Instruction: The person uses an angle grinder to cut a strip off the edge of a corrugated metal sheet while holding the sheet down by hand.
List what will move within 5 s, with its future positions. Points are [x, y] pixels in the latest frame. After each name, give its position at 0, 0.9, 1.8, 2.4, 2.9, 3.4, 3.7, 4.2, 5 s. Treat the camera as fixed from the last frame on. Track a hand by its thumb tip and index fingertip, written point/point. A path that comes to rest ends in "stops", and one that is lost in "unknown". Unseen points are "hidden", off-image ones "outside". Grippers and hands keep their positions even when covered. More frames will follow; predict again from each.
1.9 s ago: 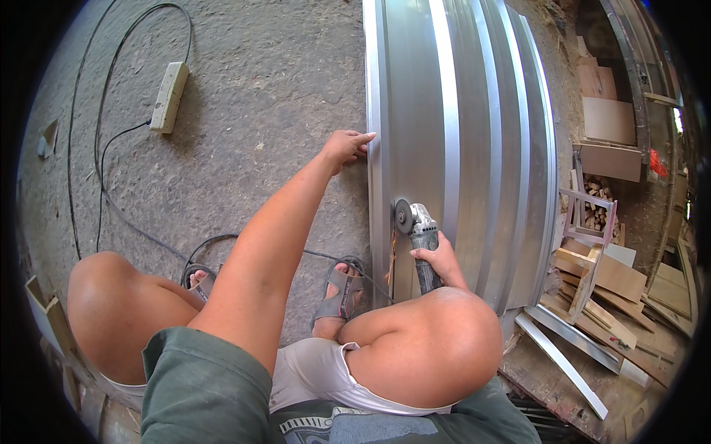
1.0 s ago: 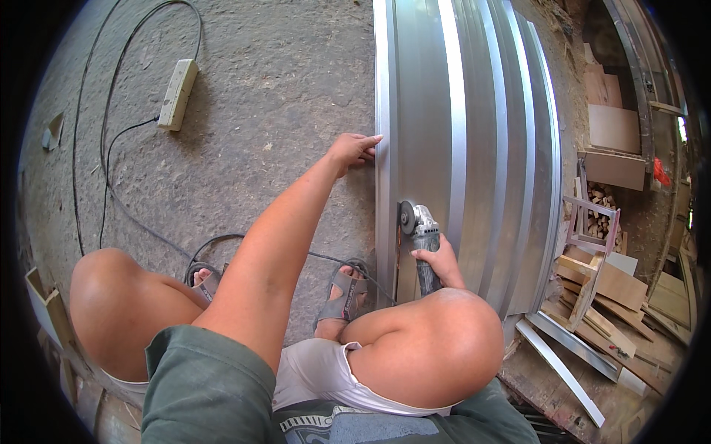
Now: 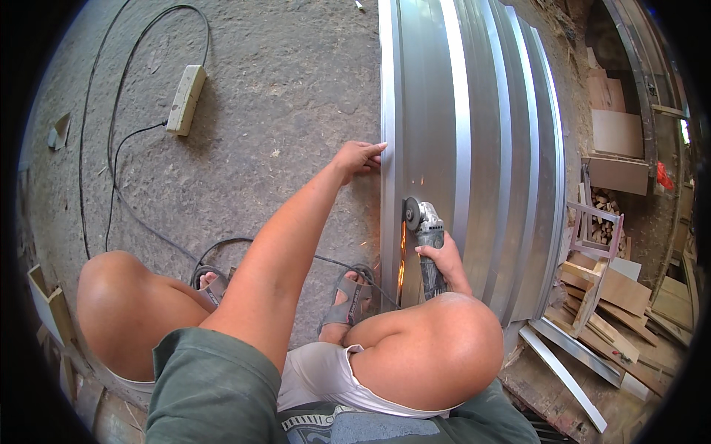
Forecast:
gray corded angle grinder: [431, 236] [431, 224] [430, 208] [431, 198] [431, 190] [433, 184] [432, 178] [432, 170] [431, 157]
right hand: [419, 247]/[429, 235] [420, 233]/[428, 221] [419, 218]/[429, 206] [419, 206]/[429, 195] [420, 198]/[428, 188] [421, 191]/[428, 181] [421, 186]/[428, 177] [420, 177]/[427, 169] [420, 161]/[426, 155]

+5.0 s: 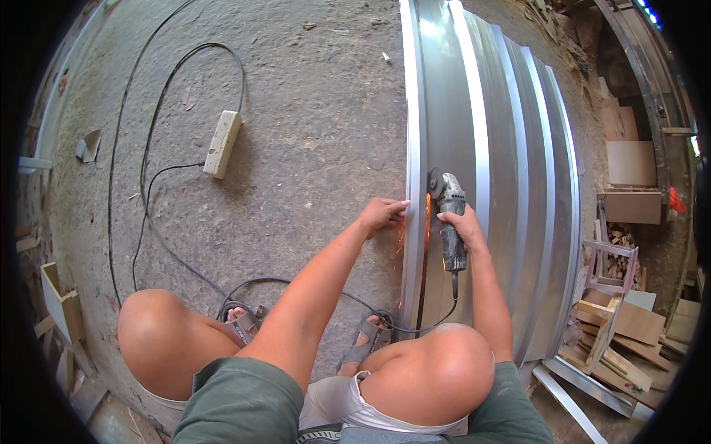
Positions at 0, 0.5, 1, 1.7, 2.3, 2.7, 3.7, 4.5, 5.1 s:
gray corded angle grinder: [452, 210] [452, 201] [452, 191] [445, 187] [450, 186] [456, 180] [452, 166] [452, 155] [450, 143]
left hand: [408, 202]/[407, 211] [407, 203]/[406, 214] [407, 206]/[408, 213] [267, 174]/[245, 163] [320, 173]/[318, 165] [327, 178]/[325, 173] [328, 183]/[327, 177] stops
right hand: [441, 215]/[447, 208] [441, 206]/[447, 200] [442, 195]/[446, 191] [436, 191]/[443, 186] [442, 194]/[448, 185] [445, 185]/[451, 177] [444, 170]/[450, 164] [442, 157]/[448, 155] [441, 145]/[445, 144]

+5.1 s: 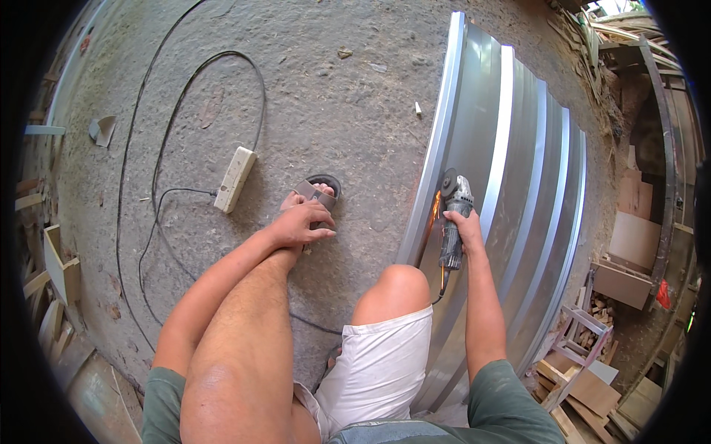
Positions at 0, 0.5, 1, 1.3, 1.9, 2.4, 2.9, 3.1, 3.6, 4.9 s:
gray corded angle grinder: [458, 211] [461, 200] [464, 192] [466, 187] [467, 180] [466, 177] [467, 170] [466, 168] [469, 163] [469, 147]
right hand: [447, 212]/[453, 208] [449, 203]/[455, 199] [454, 193]/[458, 192] [457, 188]/[459, 187] [456, 183]/[461, 180] [457, 179]/[460, 178] [457, 172]/[463, 171] [455, 170]/[461, 169] [460, 163]/[463, 165] [462, 145]/[465, 150]

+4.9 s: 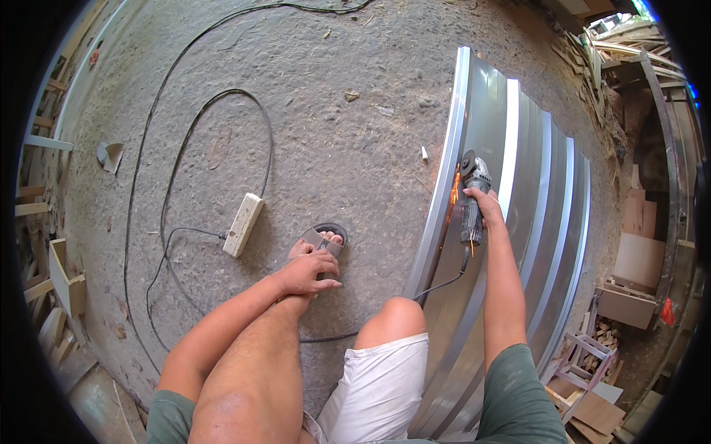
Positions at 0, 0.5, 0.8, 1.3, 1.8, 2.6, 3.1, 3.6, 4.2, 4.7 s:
gray corded angle grinder: [475, 190] [479, 185] [504, 218] [514, 217] [545, 237] [486, 221] [481, 214] [482, 212] stops
left hand: [337, 289]/[335, 279] [339, 289]/[336, 279] [338, 281]/[336, 274] [321, 134]/[319, 108] [318, 82]/[307, 56] [318, 83]/[310, 56] unknown
right hand: [468, 189]/[471, 192] [470, 185]/[474, 183] [498, 214]/[499, 213] [510, 209]/[510, 210] [538, 234]/[543, 232] [477, 214]/[491, 216] [471, 213]/[480, 211] [473, 212]/[480, 209] [469, 212]/[478, 212] [470, 207]/[479, 206]

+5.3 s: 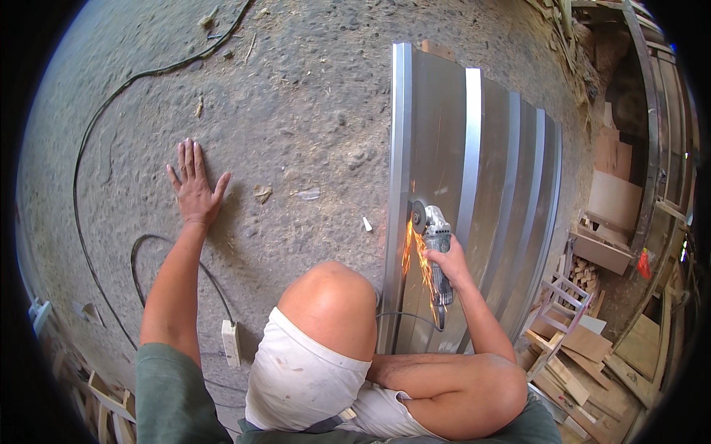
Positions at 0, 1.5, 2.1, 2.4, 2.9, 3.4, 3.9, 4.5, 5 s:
gray corded angle grinder: [438, 244] [438, 229] [438, 220] [439, 216] [439, 210] [439, 203] [440, 197] [441, 186] [440, 176]
right hand: [426, 252]/[436, 237] [426, 236]/[436, 224] [426, 227]/[435, 214] [427, 222]/[436, 209] [427, 217]/[436, 205] [428, 210]/[436, 198] [429, 202]/[437, 191] [429, 192]/[438, 181] [430, 182]/[439, 172]

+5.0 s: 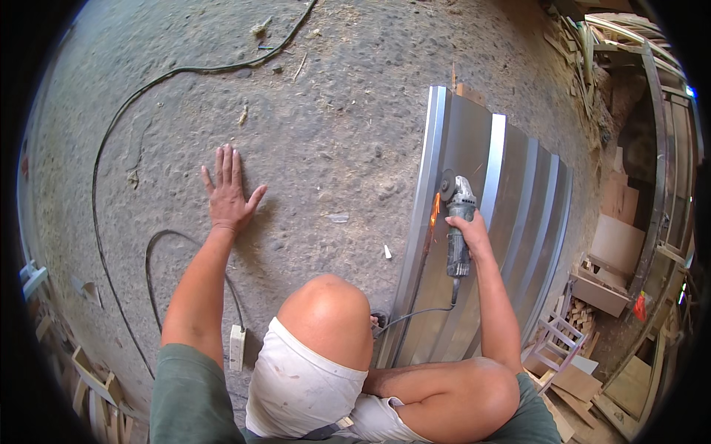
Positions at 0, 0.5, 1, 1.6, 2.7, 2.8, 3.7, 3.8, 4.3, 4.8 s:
gray corded angle grinder: [460, 214] [462, 205] [464, 197] [466, 189] [468, 172] [469, 171] [469, 161] [469, 158] [469, 154] [471, 149]
right hand: [450, 219]/[459, 210] [452, 209]/[460, 201] [454, 200]/[463, 193] [456, 194]/[463, 186] [458, 177]/[465, 170] [458, 175]/[465, 168] [460, 163]/[464, 159] [460, 162]/[463, 159] [460, 157]/[467, 155] [462, 151]/[467, 150]

